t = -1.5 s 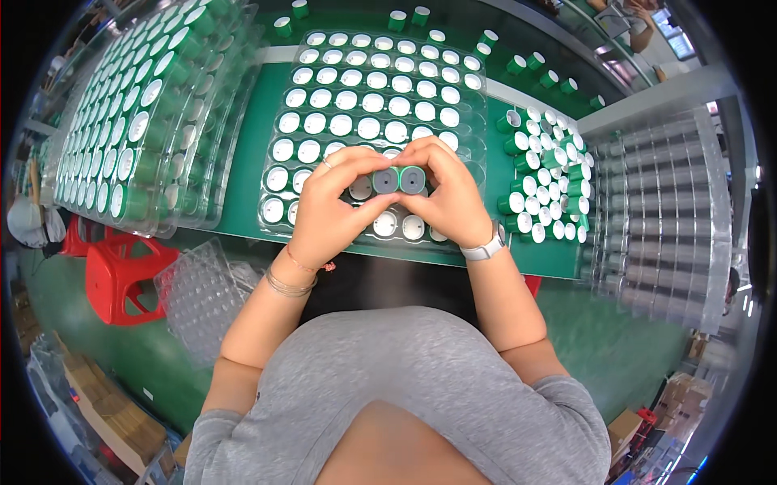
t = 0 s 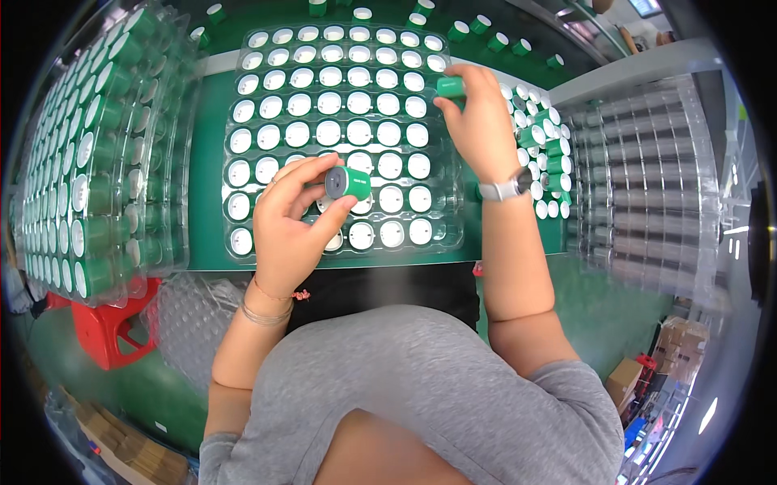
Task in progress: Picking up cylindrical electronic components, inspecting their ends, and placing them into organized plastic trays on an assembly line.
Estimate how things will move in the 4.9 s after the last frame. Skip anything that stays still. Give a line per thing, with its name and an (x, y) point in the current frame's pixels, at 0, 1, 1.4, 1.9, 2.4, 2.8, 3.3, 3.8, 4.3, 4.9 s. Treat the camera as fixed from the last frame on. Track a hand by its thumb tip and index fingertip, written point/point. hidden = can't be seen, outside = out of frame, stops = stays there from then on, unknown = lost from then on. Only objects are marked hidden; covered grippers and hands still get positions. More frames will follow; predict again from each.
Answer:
green cylindrical component: (347, 184) (414, 119) (443, 109) stops
green cylindrical component: (521, 47) (521, 47) (521, 47) (521, 47) (521, 47) (483, 25) (452, 84) (393, 199) (421, 187) (412, 183)
green cylindrical component: (498, 41) (498, 41) (498, 41) (498, 41) (498, 41) (498, 41) (475, 4) (377, 159) (350, 179) (353, 184)
left hand: (349, 200)/(334, 157) (344, 201)/(334, 159) (338, 201)/(332, 170) (325, 202)/(331, 174) (328, 204)/(332, 181) (331, 202)/(335, 179) (334, 194)/(339, 176) (353, 210)/(336, 156) (342, 203)/(333, 159) (344, 206)/(342, 161)
right hand: (439, 103)/(450, 74) (410, 134)/(417, 109) (434, 116)/(453, 97) (421, 126)/(447, 82) (491, 41)/(484, 17) (472, 50)/(469, 23) (451, 39)/(453, 23) (380, 185)/(366, 152) (394, 182)/(399, 163) (399, 203)/(402, 173)

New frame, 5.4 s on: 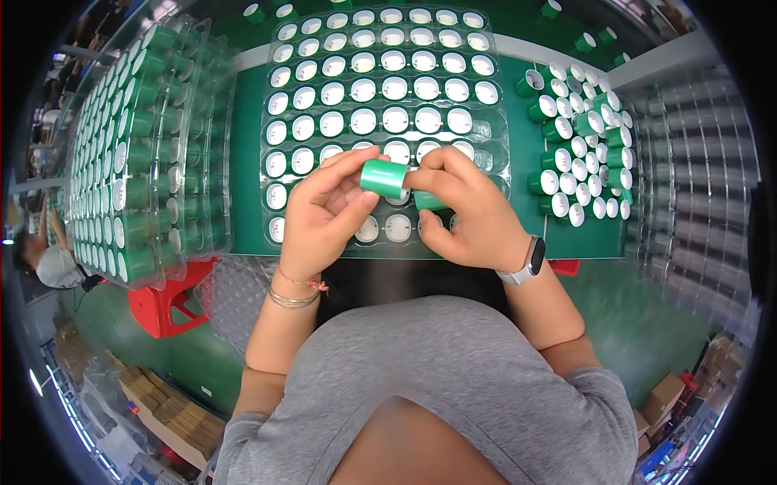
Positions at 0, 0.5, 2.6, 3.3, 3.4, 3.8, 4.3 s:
green cylindrical component: (430, 198) (435, 183) (419, 181) (422, 181) (423, 180) (526, 123) hidden
left hand: (372, 196)/(375, 149) (379, 198)/(379, 151) (398, 201)/(391, 157) (398, 204)/(396, 160) (399, 204)/(396, 157) (388, 198)/(377, 150) (385, 199)/(375, 147)
right hand: (431, 217)/(406, 184) (426, 204)/(444, 168) (429, 198)/(413, 155) (432, 202)/(412, 158) (430, 203)/(413, 154) (513, 133)/(527, 96) (495, 139)/(481, 98)

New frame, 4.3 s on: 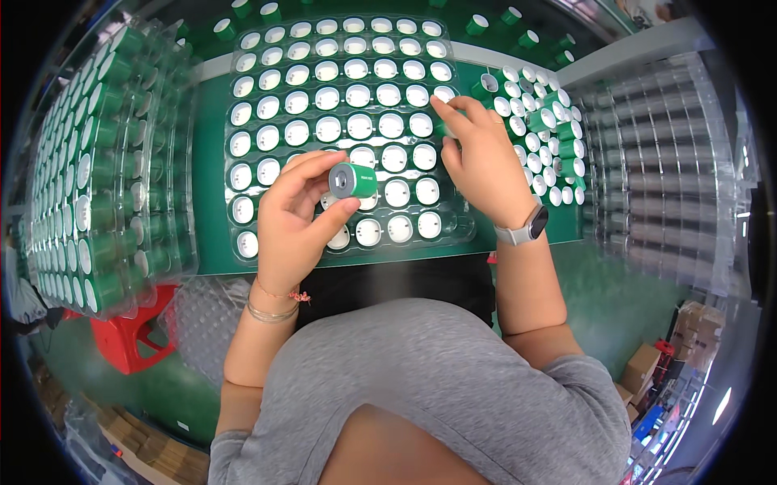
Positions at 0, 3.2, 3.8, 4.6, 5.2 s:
green cylindrical component: (352, 181) (452, 156) stops
green cylindrical component: (528, 40) (528, 40) (482, 101) (411, 198) (422, 145)
green cylindrical component: (510, 17) (510, 17) (453, 7) (384, 161) (355, 162)

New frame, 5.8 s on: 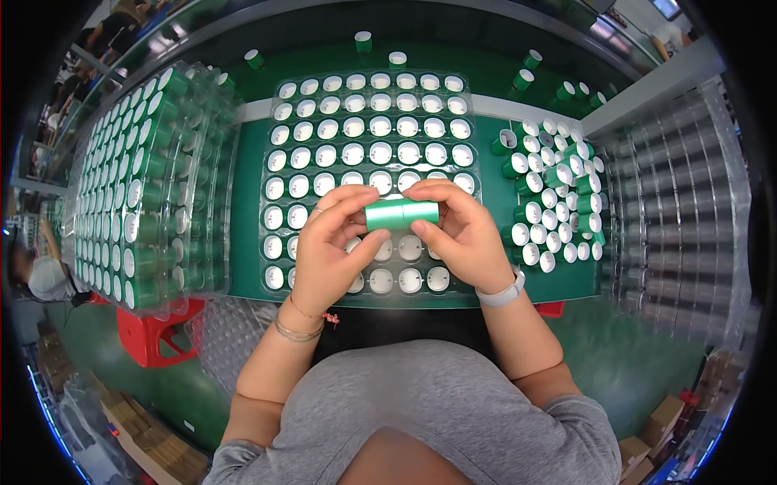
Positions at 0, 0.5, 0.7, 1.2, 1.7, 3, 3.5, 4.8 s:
green cylindrical component: (420, 213) (413, 216) (424, 203) (412, 215) (411, 223) (467, 245) (467, 245) hidden
green cylindrical component: (385, 215) (386, 217) (371, 206) (379, 219) (384, 222) (398, 223) (474, 271) hidden
left hand: (383, 235)/(377, 197) (376, 211)/(374, 212) (365, 209)/(366, 189) (391, 244)/(379, 193) (391, 245)/(385, 204) (389, 248)/(383, 208) (391, 262)/(390, 246) (394, 312)/(405, 278)
right hand: (415, 228)/(408, 194) (413, 199)/(412, 205) (416, 203)/(419, 194) (409, 238)/(401, 194) (409, 244)/(398, 203) (472, 263)/(466, 220) (474, 284)/(477, 254) (437, 303)/(432, 262)

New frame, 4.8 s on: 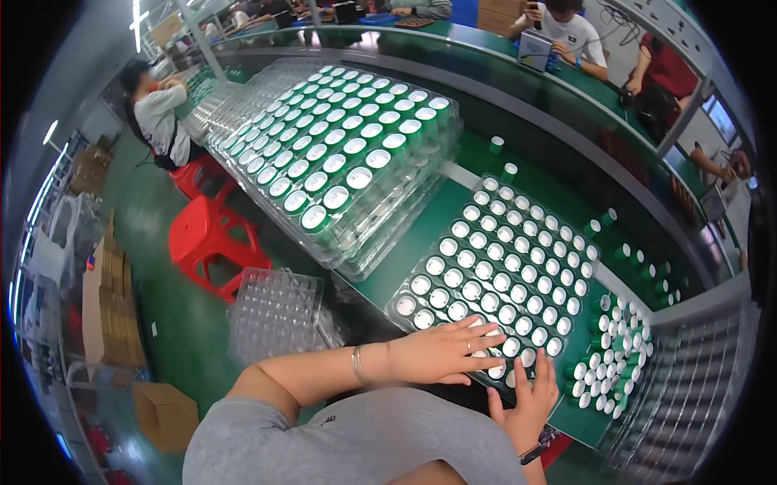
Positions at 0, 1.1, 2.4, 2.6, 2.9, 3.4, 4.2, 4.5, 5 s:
left hand: (470, 378)/(498, 358) (377, 245)/(294, 209) (234, 164)/(236, 155) (227, 160)/(237, 149) (228, 159)/(241, 148) (226, 160)/(242, 151) (280, 231)/(270, 218) (325, 271)/(311, 254) (359, 306)/(347, 284)
right hand: (496, 392)/(516, 358) (479, 108)/(466, 112) (477, 99)/(462, 103) (473, 96)/(457, 102) (467, 96)/(453, 101) (467, 97)/(455, 102) (526, 250)/(525, 210) (481, 401)/(484, 367) (480, 373)/(475, 356)

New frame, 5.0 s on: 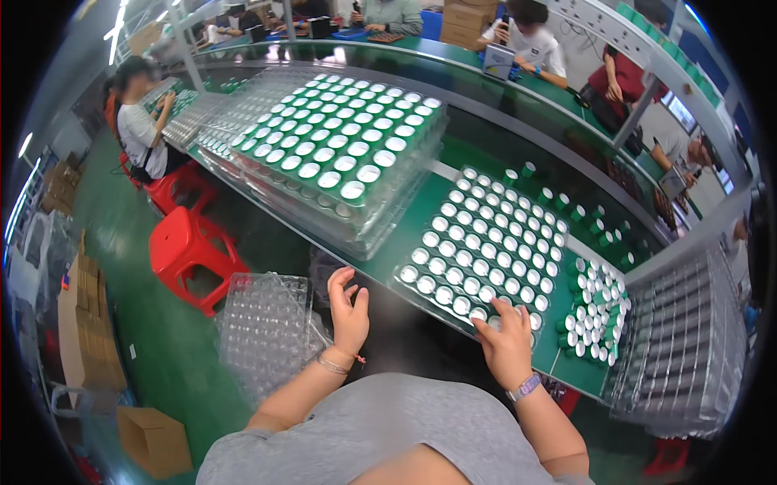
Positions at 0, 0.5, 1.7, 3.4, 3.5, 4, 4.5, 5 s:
clear plastic tray of components: (488, 255) (488, 255) (482, 266) (483, 268) (487, 269) (526, 222) (369, 109) (337, 117)
left hand: (362, 289)/(350, 270) (402, 284)/(399, 250) (412, 224)/(407, 207) (419, 232)/(424, 218) (422, 231)/(426, 217) (453, 163)/(462, 154) (298, 63)/(307, 76) (274, 83)/(284, 83)
right hand: (482, 337)/(477, 320) (481, 345)/(486, 321) (531, 307)/(551, 282) (558, 293)/(555, 279) (563, 294)/(559, 278) (629, 253)/(614, 236) (457, 110)/(453, 104) (395, 123)/(411, 118)

